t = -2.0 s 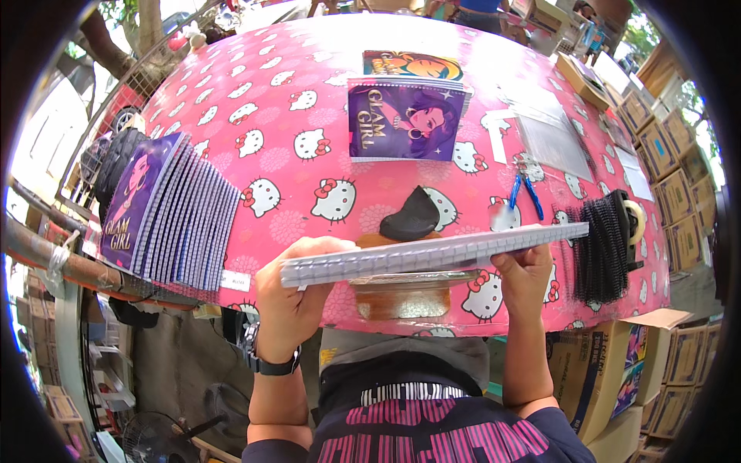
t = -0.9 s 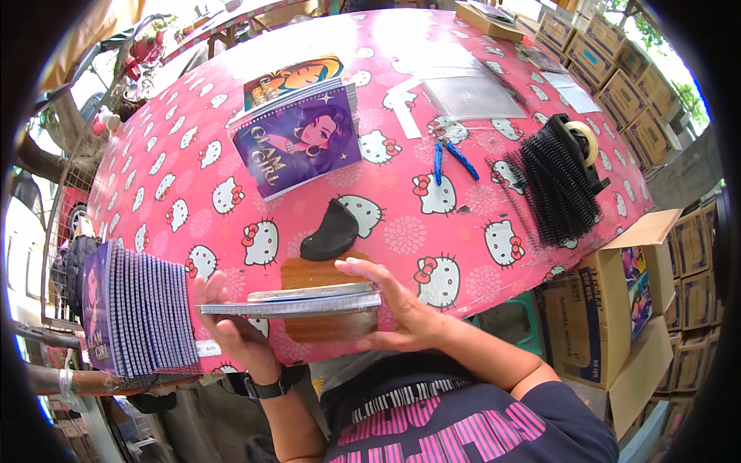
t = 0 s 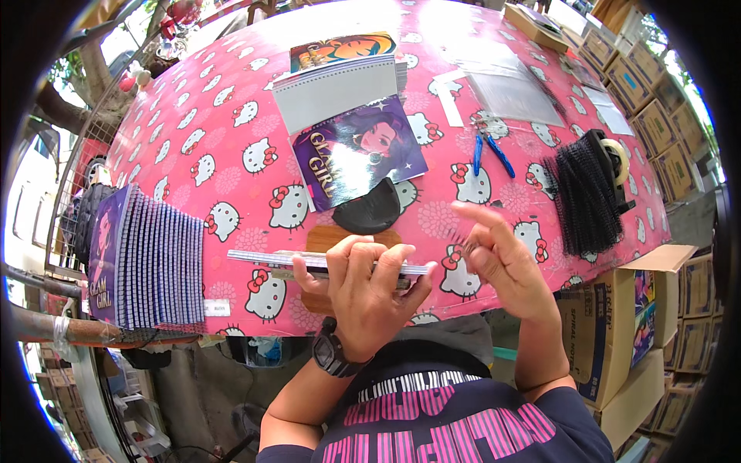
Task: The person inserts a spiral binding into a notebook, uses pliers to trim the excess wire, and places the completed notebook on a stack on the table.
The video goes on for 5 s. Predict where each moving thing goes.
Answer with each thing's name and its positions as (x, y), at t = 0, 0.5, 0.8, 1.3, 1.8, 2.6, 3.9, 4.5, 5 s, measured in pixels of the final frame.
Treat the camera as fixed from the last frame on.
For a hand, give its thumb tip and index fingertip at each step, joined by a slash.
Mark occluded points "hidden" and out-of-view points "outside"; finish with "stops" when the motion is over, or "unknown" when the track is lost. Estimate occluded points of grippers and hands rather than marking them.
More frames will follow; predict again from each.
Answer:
purple Glam Girl notebook: (330, 265) (321, 261) stops
black rubber pad: (369, 208) (369, 208) (369, 208) (366, 209) (412, 214) (435, 219) (435, 227) (435, 227) (433, 232)
black spiral coil: (461, 241) (446, 264) (430, 270) (437, 282) (467, 278) (470, 290) (440, 264) (452, 273) (458, 276)
left hand: (427, 271)/(408, 244) (419, 268)/(413, 238) (423, 292)/(417, 261) (425, 279)/(410, 259) (419, 277)/(413, 260) (395, 275)/(381, 249) (414, 279)/(407, 262) (414, 279)/(406, 264) (406, 280)/(402, 263)
right hand: (470, 248)/(455, 217) (442, 274)/(437, 256) (437, 284)/(429, 255) (377, 229)/(384, 190) (409, 237)/(421, 198) (448, 230)/(435, 212) (455, 274)/(451, 253) (456, 231)/(457, 189) (451, 264)/(434, 217)

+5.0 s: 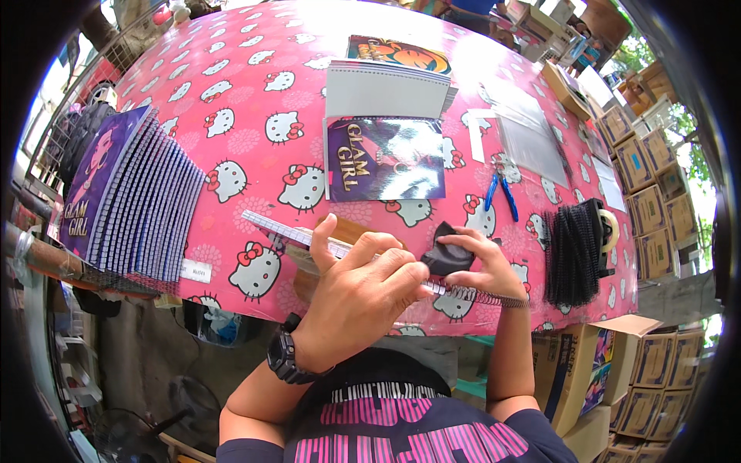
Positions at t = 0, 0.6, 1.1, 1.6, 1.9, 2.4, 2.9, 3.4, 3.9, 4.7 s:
purple Glam Girl notebook: (340, 250) (328, 254) (332, 261) (334, 255) (336, 254) (340, 261) (352, 260) (385, 299) (364, 308) (74, 154)
black rubber pad: (447, 251) (444, 230) (423, 244) (412, 247) (371, 211) (361, 203) (382, 213) (441, 225) stops
black spiral coil: (472, 295) (458, 296) (452, 291) (424, 271) (405, 253) (395, 250) (392, 251) (423, 286) (433, 271) (160, 140)
left hand: (421, 289)/(424, 272) (390, 280)/(384, 219) (371, 271)/(356, 199) (317, 247)/(265, 194) (300, 235)/(278, 195) (294, 230)/(283, 195) (302, 235)/(294, 202) (396, 287)/(393, 265) (407, 294)/(396, 265) (34, 220)/(34, 208)
right hand: (450, 284)/(443, 237) (450, 244)/(444, 221) (440, 263)/(404, 241) (416, 254)/(380, 231) (376, 228)/(369, 205) (357, 213)/(346, 193) (374, 236)/(379, 197) (398, 303)/(409, 258) (401, 302)/(411, 263) (156, 24)/(163, 12)

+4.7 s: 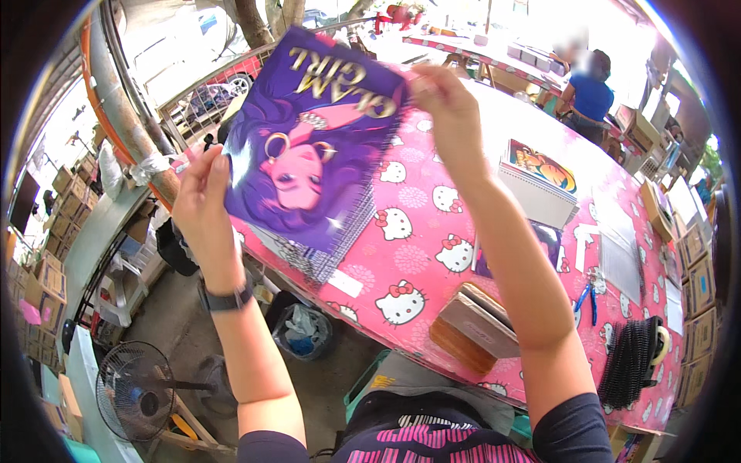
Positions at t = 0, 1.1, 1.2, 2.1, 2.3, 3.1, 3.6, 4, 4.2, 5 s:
purple Glam Girl notebook: (313, 139) (284, 179) (285, 178) (286, 172) (299, 162) stops
purple Glam Girl notebook: (535, 245) (535, 245) (535, 245) (535, 245) (535, 245) (496, 253) (497, 255) (528, 245) (527, 243) (477, 268)
black spiral coil: (373, 171) (320, 204) (320, 202) (313, 198) (315, 191) hidden hidden hidden hidden hidden
white punched sheets: (538, 197) (538, 197) (538, 197) (538, 197) (538, 197) (538, 197) (538, 197) (509, 201) (495, 196) hidden
left hand: (222, 158)/(218, 148) (205, 186)/(230, 173) (205, 187)/(233, 174) (219, 185)/(227, 174) (178, 248)/(171, 234) (444, 246)/(435, 226) (463, 244)/(460, 235) (482, 198)/(467, 182) (470, 193)/(456, 183) (448, 247)/(450, 236)
right hand: (410, 83)/(409, 73) (352, 132)/(346, 140) (357, 127)/(344, 138) (351, 128)/(355, 123) (496, 189)/(498, 179) (519, 256)/(533, 250) (519, 262)/(524, 250) (547, 256)/(553, 248) (547, 254)/(552, 246) (507, 285)/(510, 271)

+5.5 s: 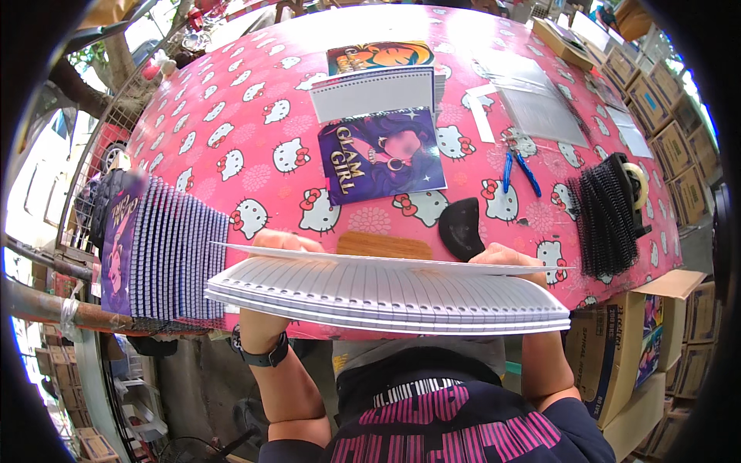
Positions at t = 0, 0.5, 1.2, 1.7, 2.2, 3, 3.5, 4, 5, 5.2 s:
purple Glam Girl notebook: (388, 289) (393, 294) (354, 281) (350, 279) (352, 277) (353, 273) (368, 276) (365, 269) (365, 270) (365, 278)
black spiral coil: hidden hidden hidden hidden hidden (575, 234) (493, 276) (481, 281) (478, 286) (485, 293)
left hand: (305, 270)/(292, 250) (313, 274)/(303, 259) (272, 258)/(276, 252) (270, 257)/(277, 256) (267, 252)/(276, 240) (263, 242)/(275, 217) (430, 299)/(416, 260) (425, 287)/(438, 284) (425, 289)/(437, 284) (444, 306)/(447, 290)
right hand: (471, 293)/(470, 271) (467, 307)/(465, 283) (589, 203)/(619, 185) (570, 228)/(580, 199) (553, 223)/(557, 208) (587, 214)/(587, 188) (492, 284)/(481, 261) (473, 289)/(471, 274) (475, 296)/(465, 271) (466, 303)/(457, 246)

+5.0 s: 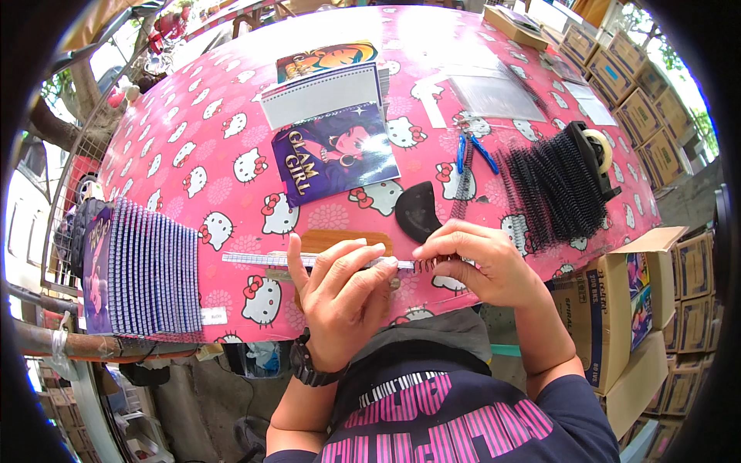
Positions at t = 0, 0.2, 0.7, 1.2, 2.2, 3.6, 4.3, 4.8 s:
purple Glam Girl notebook: (318, 262) (319, 269) (319, 271) (319, 263) (317, 268) (327, 259) (351, 248) (354, 244)
black rubber pad: (417, 212) (417, 212) (417, 212) (402, 217) (419, 223) (385, 254) (351, 207) (331, 204)
black spiral coil: (433, 263) (442, 269) (444, 280) (445, 276) (454, 290) (420, 289) (383, 260) (359, 253)
left hand: (382, 274)/(391, 267) (403, 288)/(402, 272) (419, 283)/(402, 260) (410, 280)/(400, 268) (404, 286)/(392, 261) (354, 277)/(297, 214) (266, 248)/(259, 226) (269, 246)/(260, 223)
right hand: (433, 274)/(416, 249) (424, 282)/(405, 227) (419, 233)/(410, 180) (435, 215)/(426, 195) (409, 249)/(416, 207) (352, 285)/(340, 253) (323, 240)/(315, 227) (293, 234)/(291, 226)

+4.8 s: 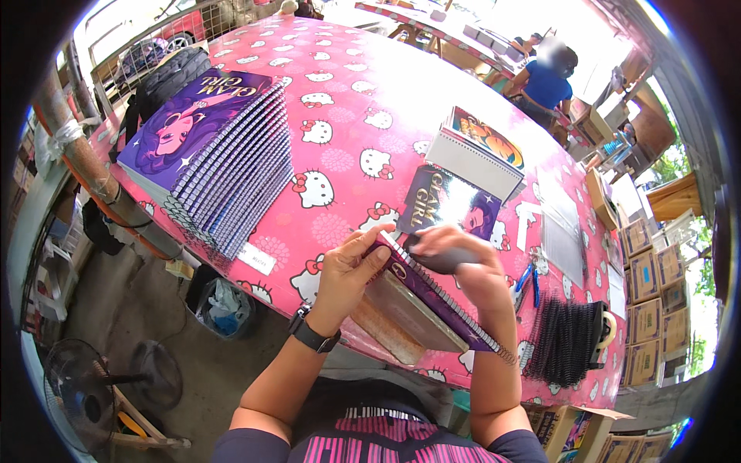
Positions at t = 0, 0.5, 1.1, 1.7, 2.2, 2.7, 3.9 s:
purple Glam Girl notebook: (434, 294) (439, 295) (455, 322) (451, 307) (318, 109) (184, 132) (196, 114)
purple Glam Girl notebook: (452, 208) (452, 208) (452, 208) (452, 208) (452, 208) (442, 214) (429, 219)
black rubber pad: (446, 255) (442, 266) hidden hidden (468, 311) stops
black spiral coil: (456, 307) (454, 298) (495, 307) (480, 292) hidden hidden hidden
left hand: (387, 250)/(389, 226) (397, 253)/(400, 228) (476, 306)/(477, 288) (464, 297)/(463, 279) (217, 103)/(176, 74) (121, 145)/(122, 133) (409, 191)/(410, 177)
right hand: (440, 263)/(422, 252) (431, 279)/(433, 252) (489, 309)/(500, 287) (475, 299)/(482, 273) (591, 258)/(601, 231) (475, 234)/(498, 228) (465, 231)/(475, 214)

